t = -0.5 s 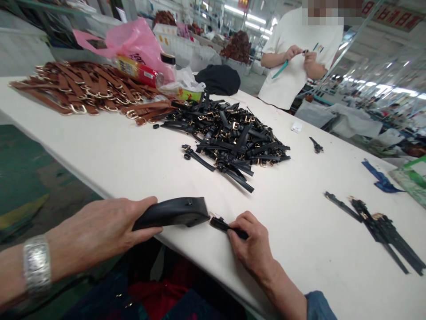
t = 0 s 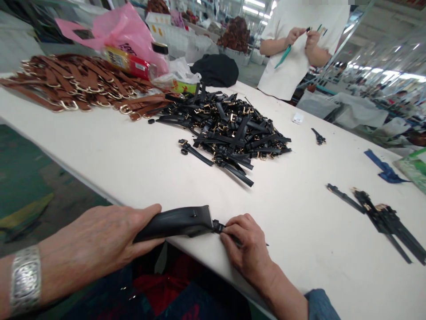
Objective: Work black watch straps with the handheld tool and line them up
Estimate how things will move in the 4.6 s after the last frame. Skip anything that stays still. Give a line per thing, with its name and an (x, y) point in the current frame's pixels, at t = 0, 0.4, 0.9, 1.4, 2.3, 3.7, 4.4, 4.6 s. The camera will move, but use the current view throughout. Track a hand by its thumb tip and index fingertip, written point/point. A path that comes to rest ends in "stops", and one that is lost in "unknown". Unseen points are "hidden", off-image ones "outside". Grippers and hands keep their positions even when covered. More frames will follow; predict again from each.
black electric trimmer: (174, 223) (172, 216) (180, 218) (183, 215) (184, 212) (185, 214) (185, 235) (201, 227)
left hand: (159, 234)/(154, 225) (157, 228)/(152, 220) (163, 230)/(158, 223) (167, 225)/(165, 217) (164, 217)/(164, 210) (164, 217)/(164, 214) (156, 244)/(163, 240) (176, 227)/(185, 228)
right hand: (225, 232)/(220, 242) (222, 232)/(216, 230) (224, 226)/(219, 231) (222, 215)/(219, 221) (224, 213)/(219, 217) (227, 233)/(223, 232) (232, 244)/(220, 233) (234, 239)/(227, 228)

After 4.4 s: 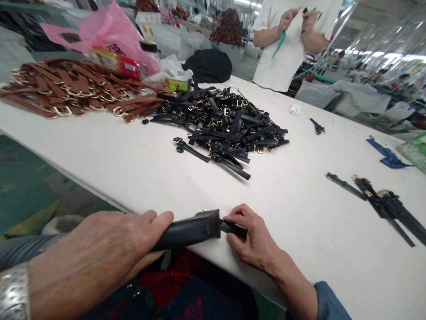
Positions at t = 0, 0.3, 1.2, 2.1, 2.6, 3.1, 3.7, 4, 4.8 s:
black electric trimmer: (184, 231) (199, 222) (206, 207) (190, 220) (206, 207) (193, 221) (174, 221) (191, 201) (186, 207)
left hand: (155, 241)/(163, 236) (173, 223)/(184, 223) (193, 212)/(188, 208) (173, 222)/(174, 221) (192, 215)/(186, 207) (176, 227)/(174, 225) (156, 229)/(152, 229) (178, 212)/(172, 207) (172, 218)/(167, 212)
right hand: (231, 237)/(219, 227) (234, 232)/(227, 221) (234, 235)/(235, 209) (232, 238)/(234, 222) (233, 237)/(237, 214) (233, 238)/(235, 223) (234, 236)/(231, 227) stops

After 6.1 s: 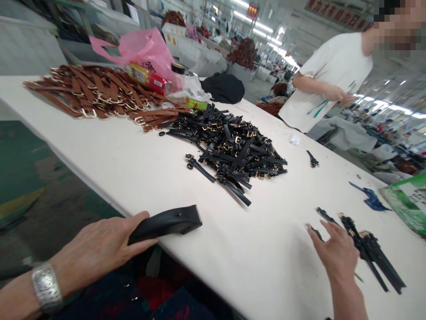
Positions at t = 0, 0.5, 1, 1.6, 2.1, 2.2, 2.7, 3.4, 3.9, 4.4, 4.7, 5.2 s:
black electric trimmer: (166, 224) (161, 223) (171, 224) (190, 217) (205, 227) (204, 224) (204, 228) (205, 228) (195, 216) (200, 212) (198, 225) (191, 207)
black strap with gold buckle: (235, 190) (234, 191) (229, 237) (231, 239) (236, 240) (235, 240) (236, 241) (236, 241) (234, 242) (234, 241) (236, 241) (232, 238)
left hand: (149, 231)/(144, 231) (145, 233)/(141, 230) (157, 236)/(152, 230) (181, 228)/(171, 220) (188, 236)/(186, 232) (192, 232)/(189, 226) (186, 236)/(186, 232) (186, 233)/(188, 230) (181, 224)/(176, 217) (186, 223)/(182, 216) (179, 233)/(180, 230) (178, 217)/(171, 209)
right hand: (306, 222)/(310, 222) (223, 191)/(221, 185) (218, 235)/(217, 229) (228, 241)/(226, 238) (228, 241)/(226, 237) (228, 241)/(227, 236) (228, 242)/(227, 237) (229, 243)/(228, 237) (228, 243)/(228, 238) (229, 242)/(229, 237) (230, 244)/(228, 238) (230, 236)/(225, 235)

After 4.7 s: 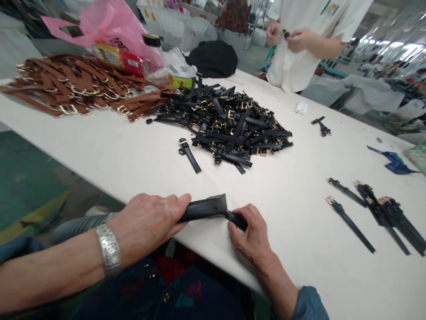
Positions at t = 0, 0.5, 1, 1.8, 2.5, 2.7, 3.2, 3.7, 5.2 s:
black electric trimmer: (197, 209) (189, 193) (175, 219) (176, 220) (178, 217) (185, 211) (175, 216) (189, 206) (177, 208)
black strap with gold buckle: (238, 221) (235, 218) (233, 230) (234, 226) (236, 229) (235, 229) (233, 225) (232, 226) (236, 229)
left hand: (178, 219)/(180, 216) (175, 203)/(168, 197) (159, 230)/(154, 227) (156, 231)/(151, 230) (161, 226)/(156, 224) (170, 222)/(166, 218) (158, 227)/(153, 224) (173, 219)/(168, 213) (160, 220)/(154, 216)
right hand: (234, 224)/(232, 219) (233, 216)/(228, 216) (225, 227)/(221, 230) (222, 216)/(219, 222) (223, 208)/(222, 212) (225, 209)/(221, 214) (220, 224)/(217, 220) (220, 224)/(217, 221) (235, 236)/(230, 222)

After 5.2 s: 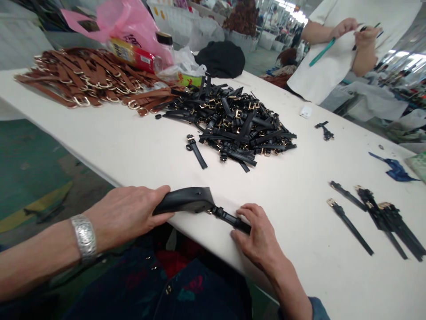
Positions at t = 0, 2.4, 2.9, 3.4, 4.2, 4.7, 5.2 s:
black electric trimmer: (182, 201) hidden hidden hidden (190, 207) (196, 197) (196, 196)
black strap with gold buckle: (239, 156) (239, 156) (238, 161) (239, 204) (240, 213) stops
right hand: (237, 230)/(233, 217) (276, 175)/(275, 168) (227, 164)/(230, 158) (240, 214)/(235, 208) (232, 214)/(226, 207) (230, 208)/(225, 208) (230, 208)/(227, 213)

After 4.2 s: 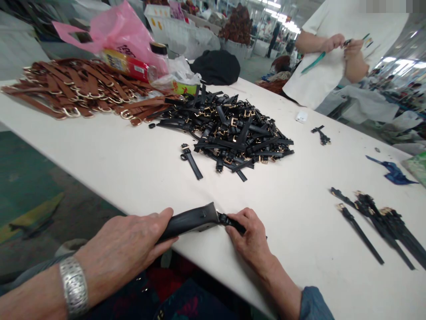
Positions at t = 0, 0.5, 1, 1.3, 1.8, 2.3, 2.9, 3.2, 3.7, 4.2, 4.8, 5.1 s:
black electric trimmer: (186, 222) (191, 211) (192, 209) (190, 210) (202, 207) (200, 211) (194, 212) (199, 204) (198, 207) (195, 212) (199, 211) (213, 209)
left hand: (170, 235)/(165, 233) (179, 224)/(171, 219) (179, 223)/(172, 216) (177, 223)/(169, 217) (187, 218)/(183, 213) (184, 222)/(179, 216) (178, 222)/(173, 218) (185, 215)/(179, 208) (185, 219)/(178, 214) (180, 224)/(173, 220) (183, 221)/(178, 218) (201, 219)/(198, 211)
right hand: (231, 227)/(224, 219) (228, 221)/(223, 220) (228, 221)/(225, 226) (231, 215)/(227, 220) (234, 205)/(231, 209) (235, 212)/(230, 212) (234, 228)/(232, 226) (235, 227)/(232, 225) (234, 227)/(232, 225) (234, 228)/(233, 225) (238, 232)/(237, 226) (236, 231)/(239, 222)

